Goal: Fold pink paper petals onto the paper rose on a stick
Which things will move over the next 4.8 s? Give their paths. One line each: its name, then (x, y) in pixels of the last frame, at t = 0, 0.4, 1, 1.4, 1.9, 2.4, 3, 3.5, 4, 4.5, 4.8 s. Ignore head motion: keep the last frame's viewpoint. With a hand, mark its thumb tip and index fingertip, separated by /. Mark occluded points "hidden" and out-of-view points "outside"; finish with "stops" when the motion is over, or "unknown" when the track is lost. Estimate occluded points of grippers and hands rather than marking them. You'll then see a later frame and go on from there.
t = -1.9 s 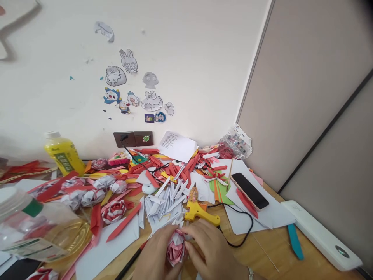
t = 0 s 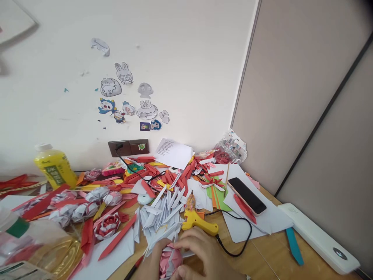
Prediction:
pink and white paper rose on a stick: (170, 261) (164, 259) (169, 253) (169, 256) (167, 257) (168, 255) (168, 253) (172, 252) (172, 257) (173, 259) (175, 252)
right hand: (179, 273)/(172, 249) (180, 278)/(168, 243) (182, 259)/(174, 235) (181, 259)/(173, 238) (181, 261)/(172, 241) (181, 259)/(171, 240) (183, 256)/(174, 241) (184, 259)/(175, 239) (181, 265)/(175, 245) (184, 259)/(178, 256) (185, 252)/(184, 257)

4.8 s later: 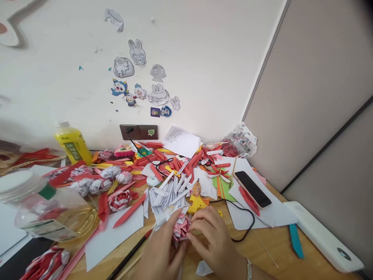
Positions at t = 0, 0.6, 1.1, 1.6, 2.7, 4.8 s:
pink and white paper rose on a stick: (181, 229) (184, 229) (185, 230) (185, 230) (183, 237) (184, 241)
left hand: (181, 238)/(181, 212) (183, 242)/(183, 215) (184, 242)/(184, 216) (184, 245)/(184, 216) (184, 245)/(186, 220) (182, 245)/(186, 221)
right hand: (191, 230)/(190, 234) (197, 223)/(193, 230) (193, 224)/(193, 229) (199, 222)/(193, 229) (194, 227)/(190, 233) (196, 226)/(189, 232)

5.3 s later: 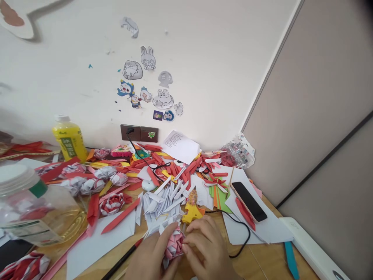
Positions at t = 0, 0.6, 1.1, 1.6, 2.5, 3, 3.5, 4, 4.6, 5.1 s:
pink and white paper rose on a stick: (174, 245) (175, 245) (175, 246) (174, 243) (175, 244) (176, 243) (178, 242) (172, 239) (178, 228) (178, 228)
left hand: (174, 252)/(176, 226) (173, 251)/(177, 227) (174, 253)/(178, 228) (172, 249)/(176, 224) (173, 252)/(178, 226) (174, 250)/(178, 224) (172, 252)/(180, 225) (174, 246)/(175, 222) (172, 238)/(170, 217) (174, 239)/(174, 223)
right hand: (189, 240)/(185, 245) (190, 241)/(184, 244) (190, 238)/(187, 246) (189, 241)/(184, 245) (187, 245)/(183, 250) (186, 246)/(178, 247) (183, 248)/(179, 251) (185, 240)/(181, 238) (191, 233)/(187, 238) (191, 233)/(186, 241)

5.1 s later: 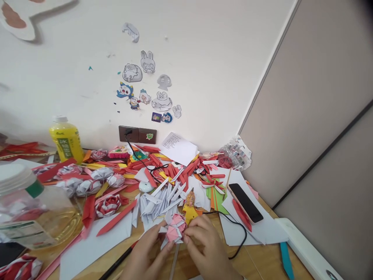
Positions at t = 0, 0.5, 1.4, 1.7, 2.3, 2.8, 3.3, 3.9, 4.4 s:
left hand: (170, 240)/(171, 224) (168, 241)/(168, 224) (170, 242)/(170, 227) (172, 246)/(172, 230) (173, 246)/(174, 231) (154, 226)/(163, 216) (172, 240)/(168, 214) (176, 238)/(163, 232) (176, 239)/(165, 233)

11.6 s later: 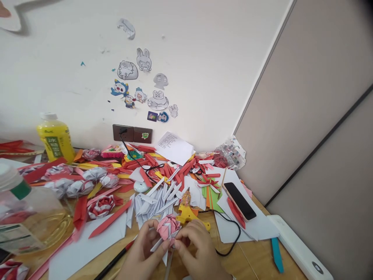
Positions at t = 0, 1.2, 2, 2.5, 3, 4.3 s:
right hand: (176, 239)/(177, 246) (180, 241)/(179, 249) (185, 234)/(182, 241) (181, 235)/(183, 239) (182, 234)/(183, 244) (180, 238)/(178, 247)

